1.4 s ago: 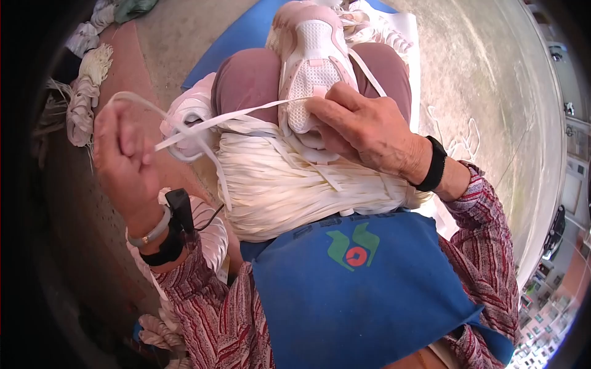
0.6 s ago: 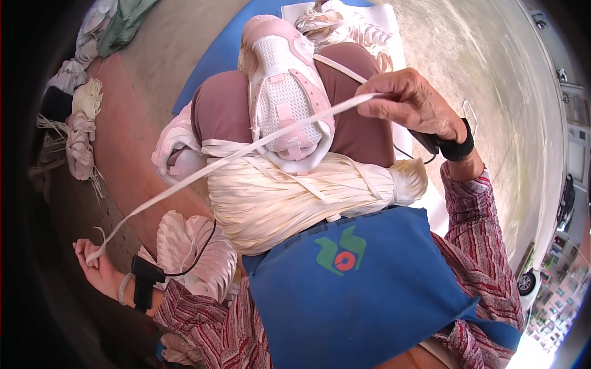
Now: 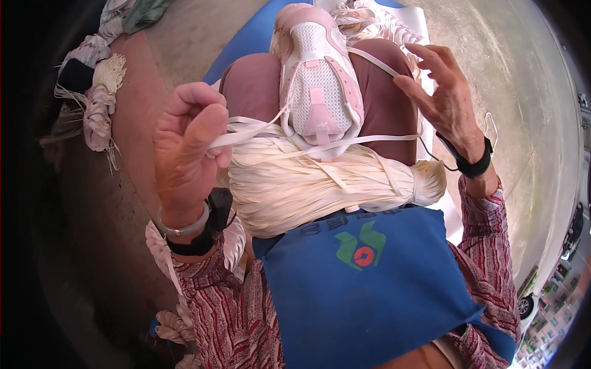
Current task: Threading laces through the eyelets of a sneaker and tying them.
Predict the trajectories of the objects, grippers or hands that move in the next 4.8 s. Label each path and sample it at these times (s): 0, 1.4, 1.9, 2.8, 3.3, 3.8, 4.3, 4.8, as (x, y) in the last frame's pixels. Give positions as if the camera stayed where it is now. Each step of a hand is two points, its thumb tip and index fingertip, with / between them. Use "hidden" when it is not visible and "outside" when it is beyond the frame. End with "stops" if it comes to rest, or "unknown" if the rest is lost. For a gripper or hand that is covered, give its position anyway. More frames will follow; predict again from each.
white flat shoelace: (254, 133) (380, 86) (273, 85) (328, 85) (327, 90) (327, 91) (329, 86) (323, 84)
pink and white sneaker upper: (316, 81) (316, 81) (316, 81) (322, 92) stops
left hand: (215, 112)/(216, 94) (214, 100)/(224, 78) (300, 139)/(307, 82) (294, 92)/(283, 96) (321, 95)/(302, 95) (317, 97)/(310, 88) (314, 91)/(315, 83) (314, 90)/(313, 81)
right hand: (402, 77)/(408, 53) (419, 107)/(419, 106) (370, 82)/(367, 71) (347, 88)/(342, 80) (346, 94)/(345, 86) (345, 94)/(351, 89) (348, 93)/(350, 88) (342, 91)/(343, 84)

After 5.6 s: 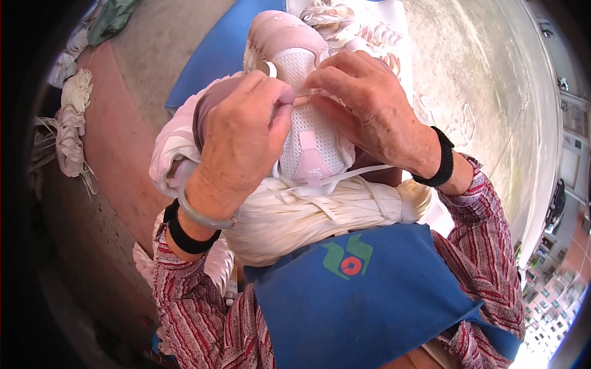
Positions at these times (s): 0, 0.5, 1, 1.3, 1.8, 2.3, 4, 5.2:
white flat shoelace: (301, 100) (298, 97) (303, 100) (268, 105) (261, 111) (260, 101) hidden (308, 27)
pink and white sneaker upper: (300, 101) (299, 97) (302, 101) (294, 99) (294, 99) (294, 99) (292, 75) (290, 76)
left hand: (287, 105)/(283, 100) (284, 105)/(280, 97) (288, 107)/(282, 101) (225, 123)/(222, 120) (195, 93)/(210, 78) (229, 98)/(238, 93) unknown
right hand: (324, 99)/(317, 89) (321, 104)/(310, 92) (326, 109)/(322, 98) (324, 86)/(318, 70) (277, 237)/(270, 230) (258, 93)/(245, 96) (336, 90)/(332, 79) outside/(300, 4)

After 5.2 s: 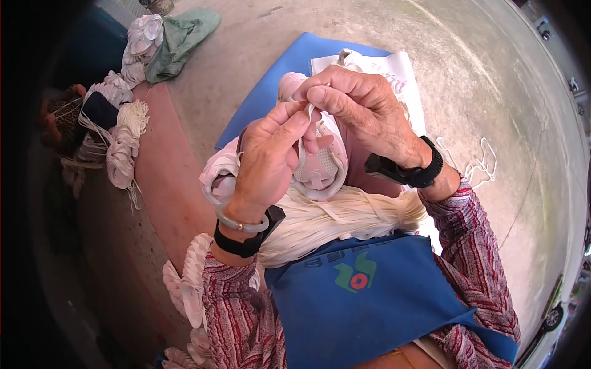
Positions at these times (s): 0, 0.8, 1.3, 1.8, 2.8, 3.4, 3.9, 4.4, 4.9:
white flat shoelace: (307, 115) (308, 114) (294, 145) (300, 131) (299, 132) (284, 140) (292, 135) (300, 136) (298, 134)
pink and white sneaker upper: (314, 137) (314, 137) (314, 137) (314, 137) (314, 137) (300, 144) stops
left hand: (297, 112)/(316, 105) (297, 115)/(312, 112) (82, 213)/(84, 204) (239, 138)/(246, 127) (259, 142)/(264, 137) (269, 152)/(268, 153) (269, 142)/(269, 142) (274, 136)/(275, 138) (275, 136)/(275, 138)
right hand: (319, 92)/(302, 104) (324, 89)/(304, 95) (565, 88)/(566, 82) (336, 119)/(330, 109) (350, 126)/(343, 121) (298, 140)/(291, 129) (324, 138)/(322, 131) (329, 127)/(325, 121) (321, 125)/(320, 118)

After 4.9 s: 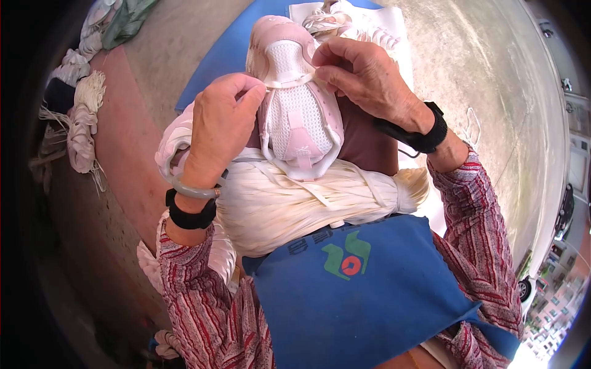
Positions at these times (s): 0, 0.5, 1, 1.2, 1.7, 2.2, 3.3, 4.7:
white flat shoelace: (288, 83) (285, 82) (290, 79) (294, 78) (302, 72) (303, 81) (290, 77) (279, 83)
pink and white sneaker upper: (292, 96) (291, 93) (292, 89) (294, 88) (299, 80) (302, 82) (306, 75) (296, 79)
left hand: (258, 86)/(257, 88) (262, 85)/(260, 89) (280, 95)/(261, 77) (300, 88)/(279, 80) (301, 79)/(292, 72) (303, 89)/(296, 80) (290, 88)/(282, 81) (266, 99)/(274, 74)
right hand: (320, 71)/(319, 63) (313, 74)/(314, 64) (324, 100)/(331, 81) (327, 97)/(327, 80) (329, 90)/(325, 74) (326, 97)/(319, 79) (311, 99)/(308, 78) (291, 95)/(299, 88)

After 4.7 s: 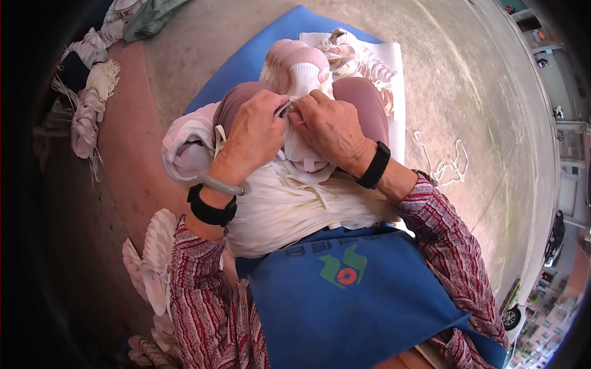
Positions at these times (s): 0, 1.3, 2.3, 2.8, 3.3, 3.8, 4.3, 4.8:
white flat shoelace: (286, 105) (349, 150) (311, 151) (294, 175) (281, 105) (262, 76) (240, 76) (325, 181)
left hand: (274, 117)/(283, 97) (420, 233)/(414, 228) (311, 111)/(321, 140) (311, 201)/(309, 211) (220, 114)/(253, 135) (163, 45)/(136, 56) (112, 73)/(119, 147) (364, 316)/(349, 300)
right hand: (295, 117)/(302, 112) (354, 123)/(340, 153) (318, 228)/(313, 227) (350, 126)/(346, 118) (366, 93)/(354, 101) (357, 124)/(327, 147) (333, 167)/(324, 160) (344, 129)/(328, 138)

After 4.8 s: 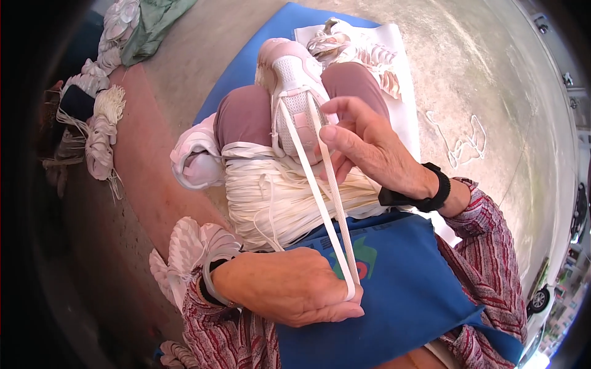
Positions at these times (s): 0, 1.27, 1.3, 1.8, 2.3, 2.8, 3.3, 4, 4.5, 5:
white flat shoelace: (314, 184) (297, 109) (296, 109) (293, 109) (292, 112) (300, 111) (302, 112) (298, 109) stops
left hand: (357, 321)/(345, 303) (197, 166)/(208, 183) (180, 171)/(192, 187) (106, 240)/(107, 235) (126, 194)/(136, 180) (259, 146)/(260, 145) (224, 126)/(225, 117) (259, 137)/(261, 135) (264, 121)/(268, 121) (263, 113)/(268, 117)
right hand: (326, 128)/(317, 138) (383, 124)/(371, 137) (385, 122)/(374, 136) (396, 109)/(397, 126) (362, 86)/(352, 83) (349, 110)/(347, 107) (382, 96)/(376, 92) (348, 181)/(348, 174) (336, 181)/(321, 176) (341, 108)/(339, 103)

